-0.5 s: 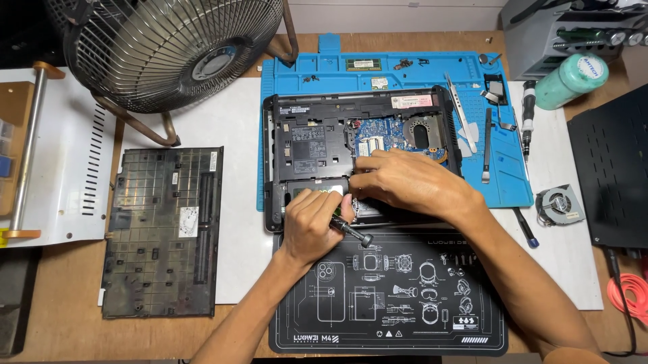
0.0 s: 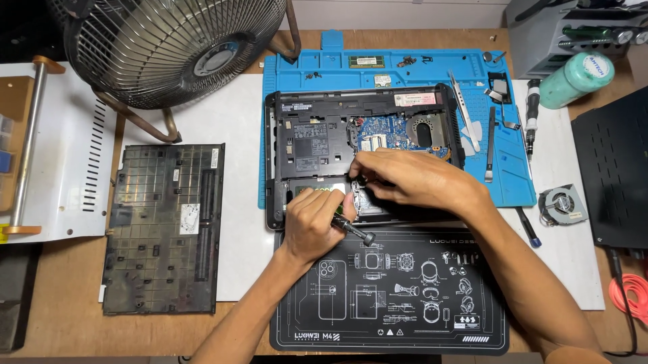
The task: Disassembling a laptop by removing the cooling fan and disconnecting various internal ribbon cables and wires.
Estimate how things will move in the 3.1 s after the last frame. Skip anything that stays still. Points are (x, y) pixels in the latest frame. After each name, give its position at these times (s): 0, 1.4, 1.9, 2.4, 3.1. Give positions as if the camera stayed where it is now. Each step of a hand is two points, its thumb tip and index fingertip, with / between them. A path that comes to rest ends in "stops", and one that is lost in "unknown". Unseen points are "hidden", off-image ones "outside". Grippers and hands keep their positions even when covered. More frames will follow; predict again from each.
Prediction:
right hand: (372, 191)/(350, 167) (372, 188)/(366, 183) (359, 179)/(361, 177) (358, 178)/(360, 176) (392, 175)/(369, 166)

